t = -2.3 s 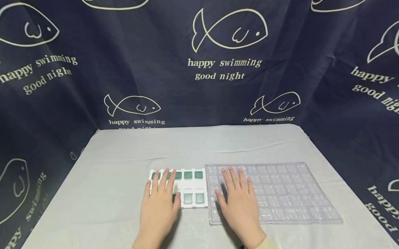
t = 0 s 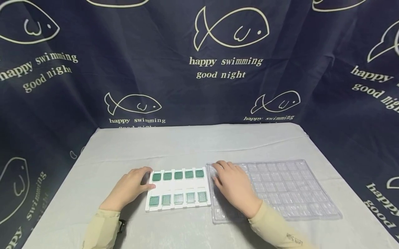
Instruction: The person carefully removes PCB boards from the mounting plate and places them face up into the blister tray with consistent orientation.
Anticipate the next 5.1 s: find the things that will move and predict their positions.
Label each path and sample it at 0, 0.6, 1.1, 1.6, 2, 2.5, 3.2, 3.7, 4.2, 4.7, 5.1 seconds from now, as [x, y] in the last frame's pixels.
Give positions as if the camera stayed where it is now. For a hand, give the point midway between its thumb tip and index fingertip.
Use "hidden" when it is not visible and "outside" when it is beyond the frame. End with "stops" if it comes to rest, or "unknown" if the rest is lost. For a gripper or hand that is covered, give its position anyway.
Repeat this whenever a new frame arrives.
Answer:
green square PCB board: [199, 174] [199, 174] [199, 173] [200, 173] [200, 173] [200, 174] [201, 172] [203, 171] [206, 170] [212, 169] [215, 168]
right hand: [216, 171] [203, 174] [202, 176] [202, 176] [202, 176] [202, 176] [202, 174] [204, 173] [207, 172] [213, 171] [216, 170]

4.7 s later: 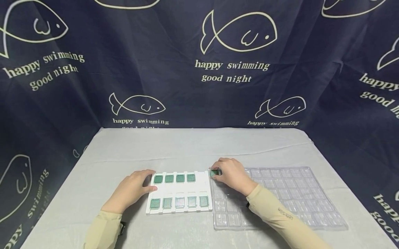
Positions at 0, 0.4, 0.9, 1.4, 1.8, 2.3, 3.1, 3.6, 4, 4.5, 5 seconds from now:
right hand: [216, 175] [219, 174] [219, 174] [218, 174] [218, 175] [218, 174] [198, 175] [194, 180] stops

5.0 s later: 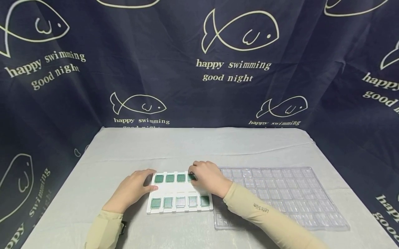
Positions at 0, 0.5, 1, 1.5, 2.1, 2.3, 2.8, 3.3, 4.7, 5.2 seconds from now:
green square PCB board: [193, 176] [193, 176] [193, 176] [193, 177] [196, 177] [197, 177] [204, 178] [211, 179] [219, 181] [219, 181]
right hand: [195, 179] [195, 178] [195, 179] [195, 179] [198, 178] [200, 179] [206, 181] [213, 182] [221, 183] [221, 183]

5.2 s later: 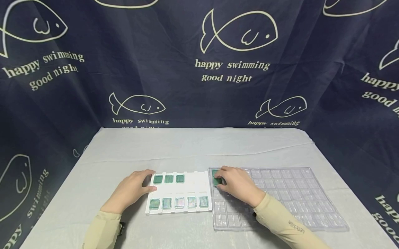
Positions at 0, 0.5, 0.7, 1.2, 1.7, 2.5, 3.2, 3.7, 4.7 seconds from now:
right hand: [220, 184] [220, 184] [220, 184] [220, 184] [220, 184] [220, 185] [219, 184] [216, 181] [197, 176]

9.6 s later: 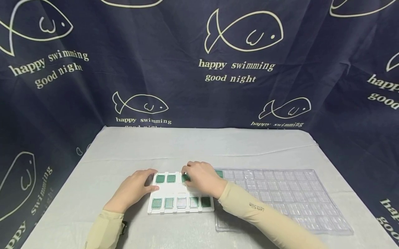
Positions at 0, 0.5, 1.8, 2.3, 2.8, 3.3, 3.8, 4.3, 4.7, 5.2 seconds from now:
green square PCB board: [186, 178] [188, 179] [202, 181] [205, 182] [209, 182] [212, 183] [215, 183] [219, 185] [220, 186] [221, 188]
right hand: [187, 180] [190, 181] [204, 183] [208, 184] [211, 184] [213, 185] [217, 186] [219, 188] [221, 189] [223, 190]

